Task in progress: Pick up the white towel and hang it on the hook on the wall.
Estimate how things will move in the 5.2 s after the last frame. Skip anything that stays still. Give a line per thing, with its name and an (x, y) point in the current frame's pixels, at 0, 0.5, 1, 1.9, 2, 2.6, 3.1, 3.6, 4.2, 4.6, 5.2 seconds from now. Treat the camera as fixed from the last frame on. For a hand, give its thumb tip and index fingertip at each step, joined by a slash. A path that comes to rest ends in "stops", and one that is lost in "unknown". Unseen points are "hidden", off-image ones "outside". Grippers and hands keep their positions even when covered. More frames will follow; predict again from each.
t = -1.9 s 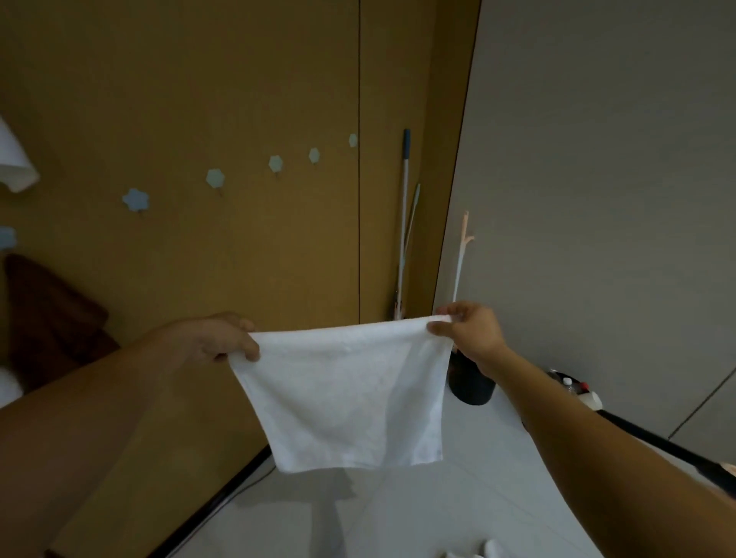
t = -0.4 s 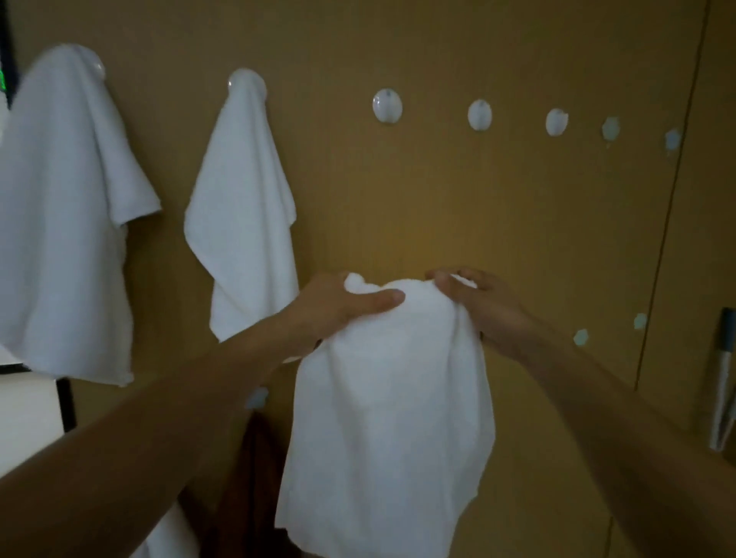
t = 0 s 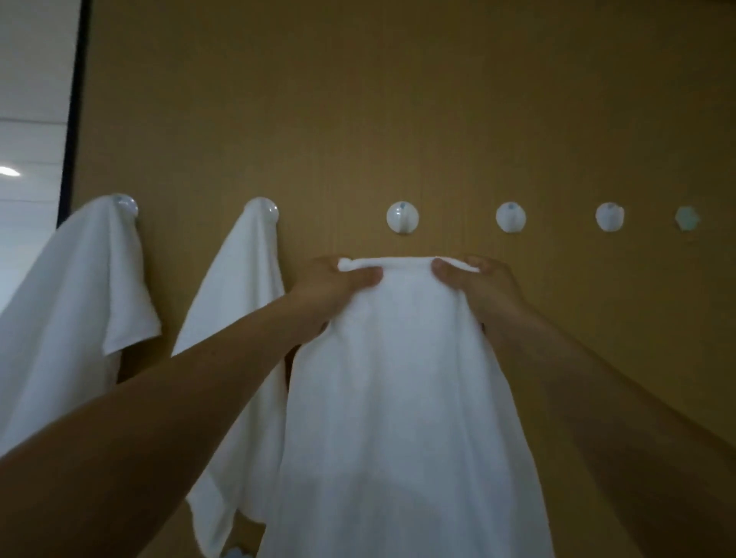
white towel: (405, 408) (399, 326) (411, 333) (418, 363) (410, 366) (421, 339) (421, 339) (421, 339) (421, 339) hidden hidden
left hand: (384, 269)/(371, 274) (364, 193)/(350, 196) (387, 231)/(371, 198) (395, 260)/(389, 274) (398, 281)/(398, 298) outside unknown
right hand: (432, 259)/(442, 262) (415, 192)/(425, 196) (433, 222)/(444, 201) (401, 279)/(407, 280) (402, 297)/(409, 294) outside unknown

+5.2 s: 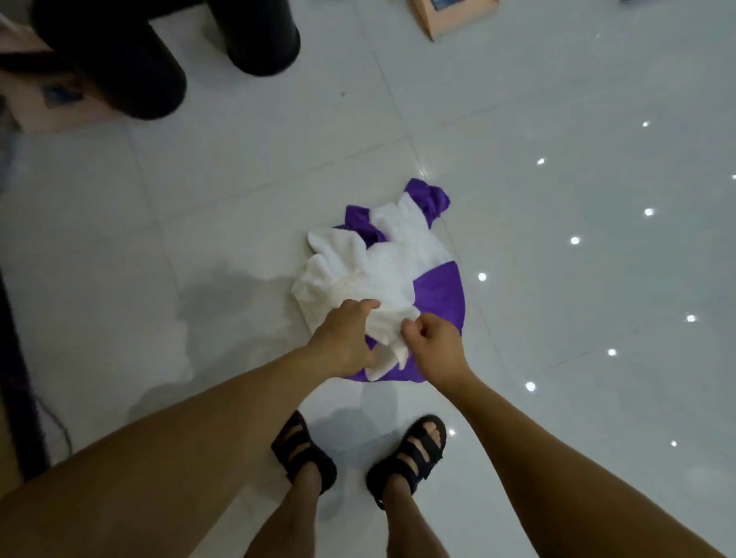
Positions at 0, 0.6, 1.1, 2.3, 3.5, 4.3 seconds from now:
white towel: (370, 308) (323, 50) outside hidden hidden hidden

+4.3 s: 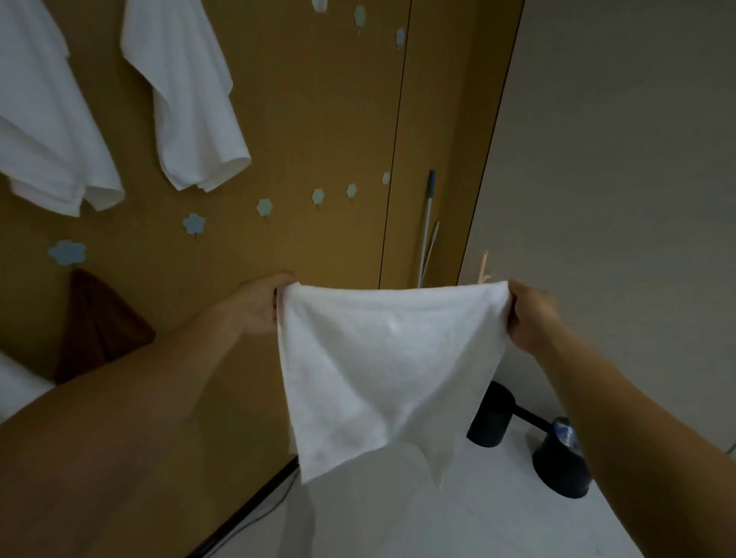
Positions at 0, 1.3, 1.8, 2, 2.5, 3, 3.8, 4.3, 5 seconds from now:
white towel: (385, 368) (367, 380) (379, 365) (367, 360) (327, 286) (296, 231) (272, 83) (261, 90) (269, 99)
left hand: (298, 279)/(304, 290) (265, 276)/(259, 275) unknown
right hand: (507, 281)/(498, 288) (454, 333)/(454, 329) (446, 277)/(441, 284) (431, 287)/(426, 282) (386, 207)/(392, 207) (322, 145)/(329, 149) outside outside outside

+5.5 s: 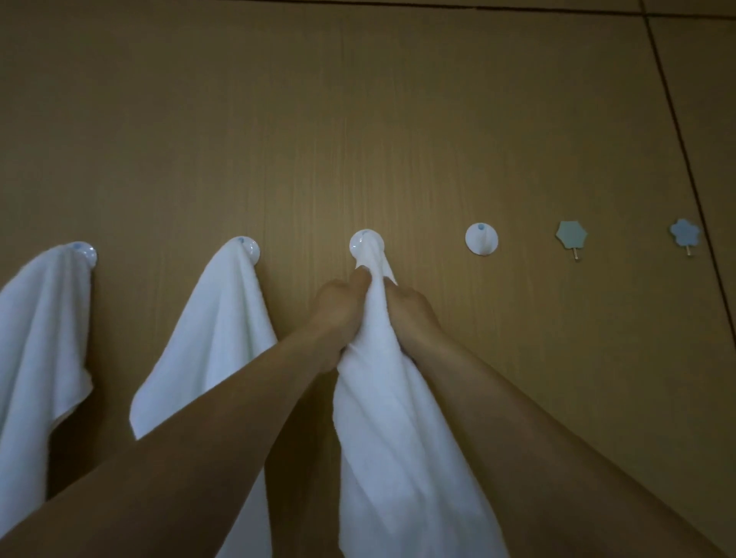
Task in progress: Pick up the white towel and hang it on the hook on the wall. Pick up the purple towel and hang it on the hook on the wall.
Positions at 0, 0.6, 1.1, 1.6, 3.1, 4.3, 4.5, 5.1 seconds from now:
white towel: (397, 420) (376, 432) (279, 447) stops
left hand: (366, 260)/(377, 289) (354, 397)/(369, 412) outside unknown
right hand: (375, 274)/(369, 306) (417, 358)/(414, 375) outside unknown

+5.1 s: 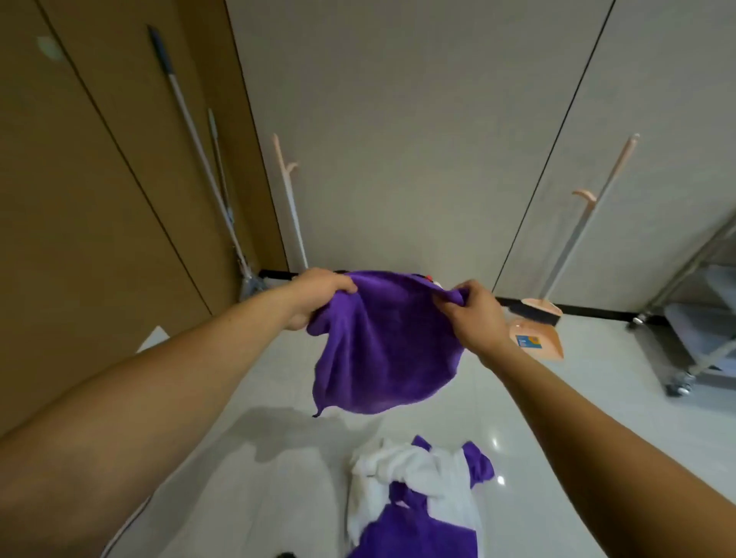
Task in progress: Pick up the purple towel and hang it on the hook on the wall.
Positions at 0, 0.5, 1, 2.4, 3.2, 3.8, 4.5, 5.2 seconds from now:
purple towel: (385, 343) (280, 371) (64, 404) (50, 473) (52, 431) (79, 454) (84, 498) (39, 418)
left hand: (355, 296)/(355, 299) (238, 185)/(255, 197) (56, 446)/(115, 375) outside outside outside outside outside
right hand: (435, 297)/(448, 300) (262, 273)/(268, 248) outside (125, 156)/(127, 190) (180, 231)/(181, 239) (208, 256)/(215, 269) (171, 322)/(184, 313) (156, 241)/(169, 252)

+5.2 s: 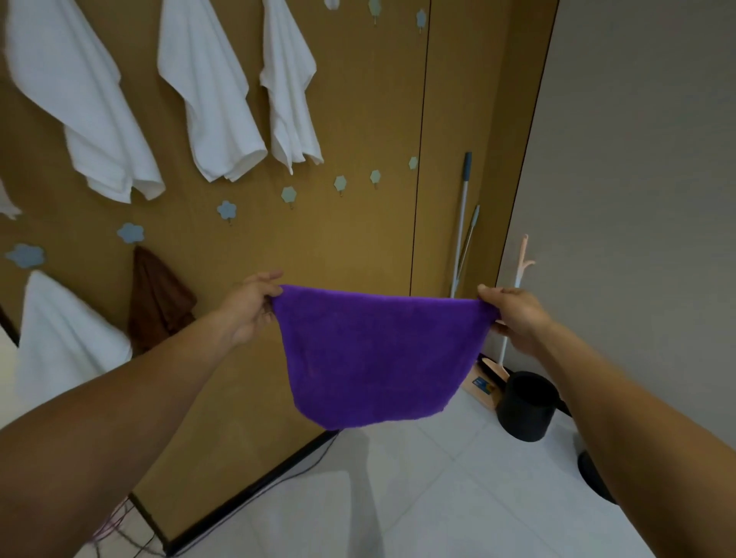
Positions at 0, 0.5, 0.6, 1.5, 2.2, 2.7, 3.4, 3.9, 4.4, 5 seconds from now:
purple towel: (377, 357) (327, 370) (305, 364) (254, 338) (243, 276) (246, 294) (247, 295) (248, 300) (254, 290) (254, 290)
left hand: (280, 293)/(285, 274) (229, 311)/(223, 304) (210, 302)/(198, 308) (216, 263)/(214, 265) (206, 214)/(207, 224) (229, 241)/(225, 250) (240, 254)/(236, 246) (242, 309)/(235, 300) (253, 338)/(252, 326) (375, 405)/(391, 382)
right hand: (473, 290)/(474, 299) (381, 303)/(395, 304) (365, 293)/(378, 295) (246, 255)/(261, 260) (235, 213)/(248, 221) (236, 235)/(243, 242) (246, 255)/(234, 242) (265, 295)/(258, 282) (287, 318)/(295, 311) (409, 422)/(427, 409)

